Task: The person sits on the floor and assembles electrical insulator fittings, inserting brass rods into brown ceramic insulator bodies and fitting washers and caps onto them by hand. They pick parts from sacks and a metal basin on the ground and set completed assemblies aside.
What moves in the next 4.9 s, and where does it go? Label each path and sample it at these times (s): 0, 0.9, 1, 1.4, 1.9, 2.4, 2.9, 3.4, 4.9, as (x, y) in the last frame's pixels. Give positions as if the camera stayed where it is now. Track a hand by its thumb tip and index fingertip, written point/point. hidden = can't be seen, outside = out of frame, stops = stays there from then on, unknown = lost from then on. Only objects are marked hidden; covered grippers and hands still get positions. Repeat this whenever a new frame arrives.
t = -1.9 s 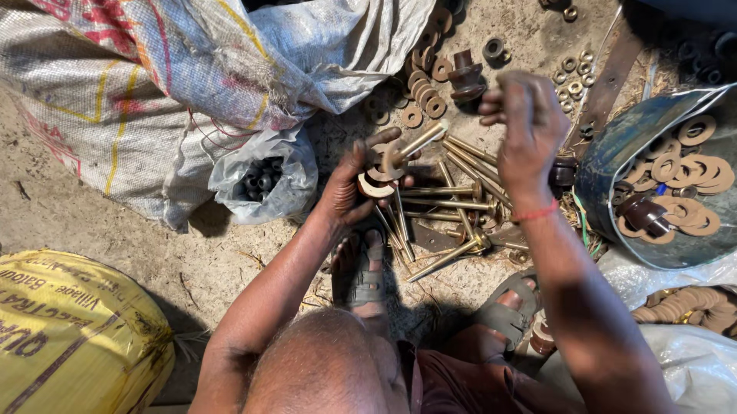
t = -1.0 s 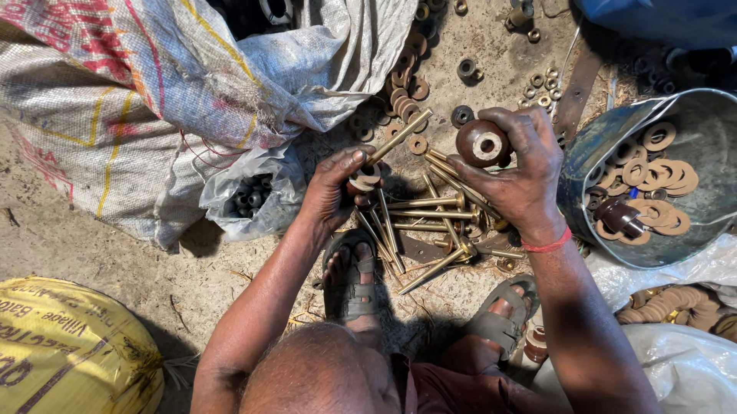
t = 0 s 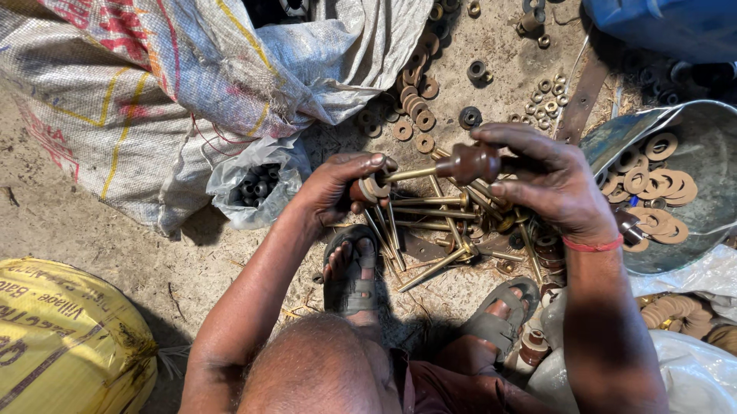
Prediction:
brass rod with ceramic base and washer: (409, 175) (403, 157) (394, 141) (405, 150) (437, 199) (388, 138) (395, 136) (336, 103) (399, 138)
brown ribbed ceramic insulator: (470, 163) (379, 167) (366, 159) (377, 163) (407, 197) (358, 159) (363, 157) (326, 132) (368, 158)
small brown cork washer: hidden hidden hidden (446, 136) (431, 198) (375, 147) (381, 144) (330, 118) (385, 146)
left hand: (380, 158)/(390, 166) (362, 150)/(375, 155) (351, 142)/(362, 146) (362, 147)/(368, 150) (401, 185)/(394, 174) (342, 142)/(349, 147) (344, 137)/(354, 142) (293, 117)/(332, 118) (347, 139)/(363, 143)
right hand: (494, 194)/(488, 140) (426, 162)/(423, 131) (428, 128)/(436, 107) (452, 148)/(452, 120) (433, 211)/(430, 186) (503, 99)/(500, 92) (487, 106)/(485, 99) (389, 136)/(391, 123) (517, 103)/(519, 91)

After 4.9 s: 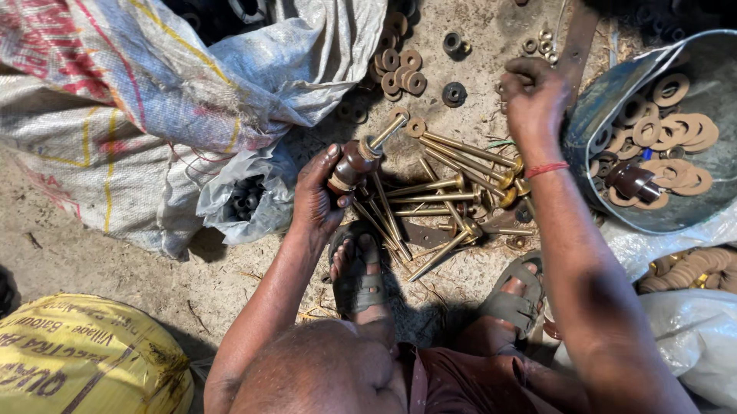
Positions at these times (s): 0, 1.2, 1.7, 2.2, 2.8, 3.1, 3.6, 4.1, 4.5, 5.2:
brass rod with ceramic base and washer: (382, 137) (402, 172) (407, 165) (422, 157) (438, 202) (431, 155) (404, 152) (399, 140) (408, 134) (420, 118)
brown ribbed ceramic insulator: (355, 162) (356, 188) (356, 182) (373, 175) (403, 205) (388, 174) (364, 175) (362, 167) (370, 164) (375, 165)
small brown cork washer: (370, 147) (375, 182) (381, 172) (399, 164) (431, 203) (409, 163) (381, 163) (379, 153) (388, 149) (394, 144)
black rubber cone seal: hidden hidden (412, 125) (468, 143) (456, 199) (419, 161) (391, 159) (388, 148) (395, 143) (399, 140)
brass cap: outside outside outside outside outside outside (476, 23) (455, 54) (438, 80) (401, 136)
left hand: (328, 148)/(347, 147) (313, 172)/(341, 162) (324, 173)/(335, 160) (349, 161)/(352, 154) (390, 191)/(382, 179) (368, 156)/(374, 158) (338, 155)/(349, 162) (336, 151)/(347, 159) (346, 147)/(359, 155) (348, 146)/(369, 153)
right hand: (504, 77)/(505, 64) (238, 203)/(228, 192) (416, 138)/(422, 121) (472, 161)/(481, 129) (458, 219)/(460, 188) (484, 118)/(466, 112) unknown

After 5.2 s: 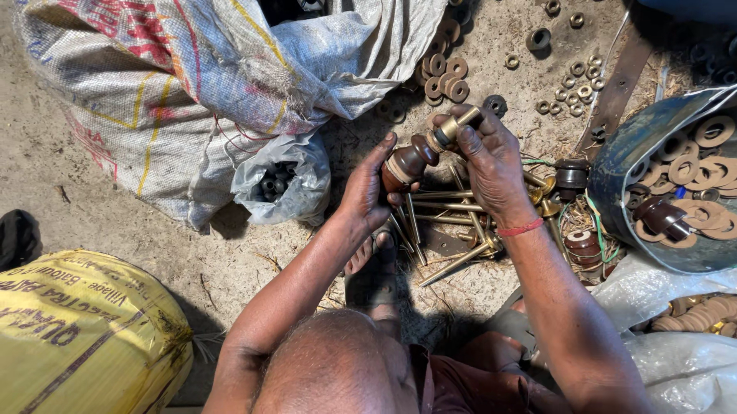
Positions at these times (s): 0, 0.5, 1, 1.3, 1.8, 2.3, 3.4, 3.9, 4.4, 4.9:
brass rod with ceramic base and washer: (463, 120) (459, 134) (467, 134) (474, 137) (477, 156) (469, 133) (476, 144) (472, 147) (476, 157) (461, 163)
small brown cork washer: (433, 141) (427, 149) (433, 149) (437, 151) (441, 163) (434, 148) (441, 155) (434, 159) (438, 161) (428, 168)
black rubber cone seal: (439, 138) (435, 146) (440, 145) (445, 147) (449, 162) (442, 144) (449, 152) (444, 155) (448, 159) (436, 167)
brass cap: (448, 131) (446, 140) (453, 141) (459, 144) (463, 159) (455, 140) (461, 149) (456, 153) (460, 159) (447, 165)
small brass nut: hidden hidden (500, 129) (490, 133) (493, 154) (486, 128) (493, 138) (488, 143) (487, 156) (468, 162)
left hand: (389, 137)/(406, 148) (386, 143)/(395, 146) (389, 141)/(396, 150) (392, 142)/(400, 147) (401, 148)/(403, 154) (392, 142)/(399, 151) (395, 147)/(401, 153) (383, 140)/(395, 152) (372, 134)/(392, 147) (385, 147)/(400, 165)
right hand: (464, 129)/(456, 109) (544, 117)/(547, 97) (510, 129)/(512, 109) (492, 148)/(492, 122) (490, 143)/(486, 142) (492, 140)/(496, 130) (494, 134)/(499, 138) (482, 150)/(484, 134) (486, 137)/(487, 163) (471, 156)/(470, 151)

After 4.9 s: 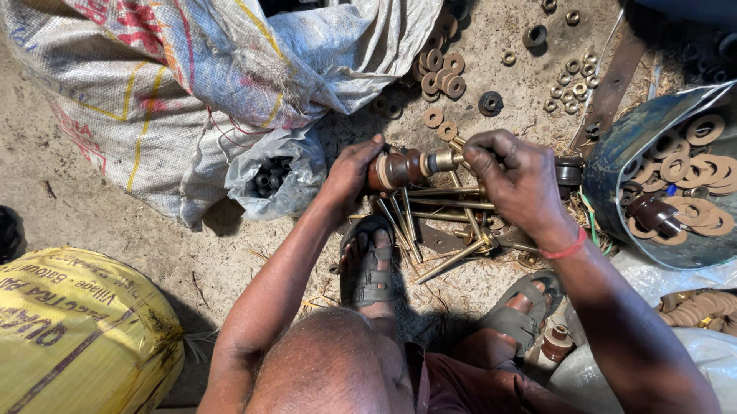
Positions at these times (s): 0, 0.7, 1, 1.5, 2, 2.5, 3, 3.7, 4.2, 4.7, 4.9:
brass rod with ceramic base and washer: (457, 159) (459, 158) (449, 166) (447, 162) (446, 170) (454, 163) (457, 169) (458, 173) (457, 167) hidden hidden
small brass nut: hidden hidden hidden hidden hidden (467, 154) (463, 166) (462, 172) (462, 162) hidden hidden
left hand: (381, 142)/(396, 161) (465, 167)/(460, 165) (455, 169)/(458, 170) (451, 161)/(455, 172) (443, 168)/(453, 176) (446, 167)/(453, 166) (451, 170)/(456, 169) (457, 176)/(458, 172) (455, 173)/(456, 166) (460, 183)/(459, 169) (459, 181)/(460, 171)
right hand: (468, 151)/(467, 147) (466, 157)/(474, 155) (474, 172)/(459, 159) (495, 108)/(489, 95) (543, 108)/(558, 107) (476, 162)/(469, 146) (472, 174)/(462, 157) (471, 178)/(464, 162) (461, 174)/(467, 151) (462, 158)/(480, 162) (459, 161)/(473, 163)

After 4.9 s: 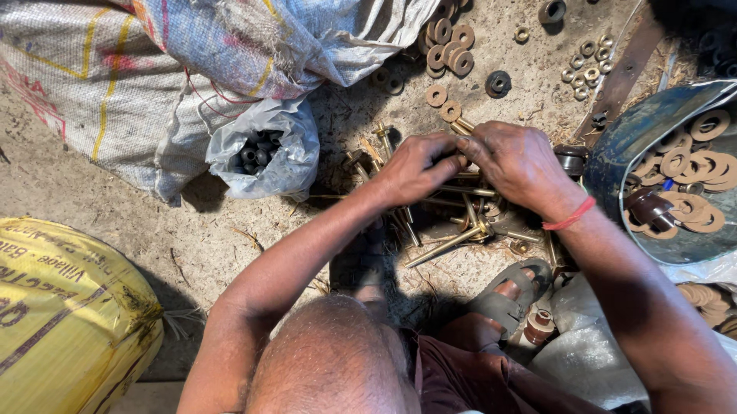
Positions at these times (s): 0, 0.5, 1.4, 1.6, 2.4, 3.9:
left hand: (459, 165)/(460, 153) (457, 177)/(465, 171) (453, 187)/(452, 181) (452, 183)/(451, 177) (418, 191)/(425, 185) (436, 180)/(433, 141)
right hand: (462, 144)/(476, 147) (460, 172)/(475, 161) (458, 182)/(475, 182) (463, 165)/(477, 187) (427, 183)/(444, 182) (443, 172)/(459, 173)

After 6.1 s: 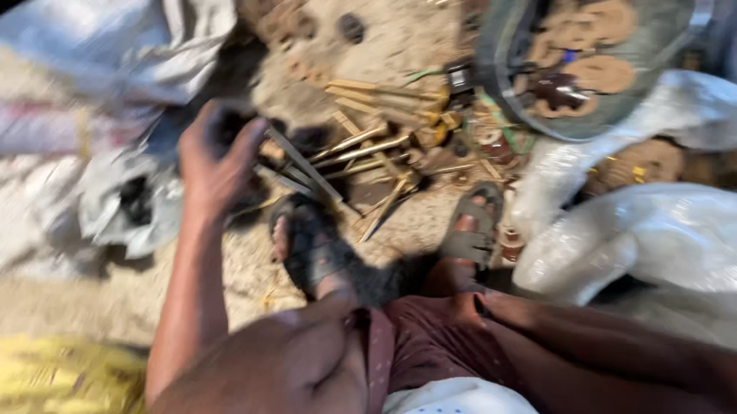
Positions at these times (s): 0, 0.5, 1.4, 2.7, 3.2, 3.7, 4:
brass rod with flanged head: hidden hidden (293, 80) (236, 158) (264, 56) (219, 50) (292, 121)
brown ceramic insulator collar: hidden hidden hidden hidden outside (242, 135) (251, 151)
left hand: (259, 128)/(247, 127) (285, 128)/(280, 121) (282, 128)/(310, 119) (212, 117)/(250, 129) (235, 101)/(255, 126) (203, 100)/(254, 86) (213, 127)/(261, 120)
right hand: (659, 36)/(655, 16) (385, 144)/(380, 134) outside unknown

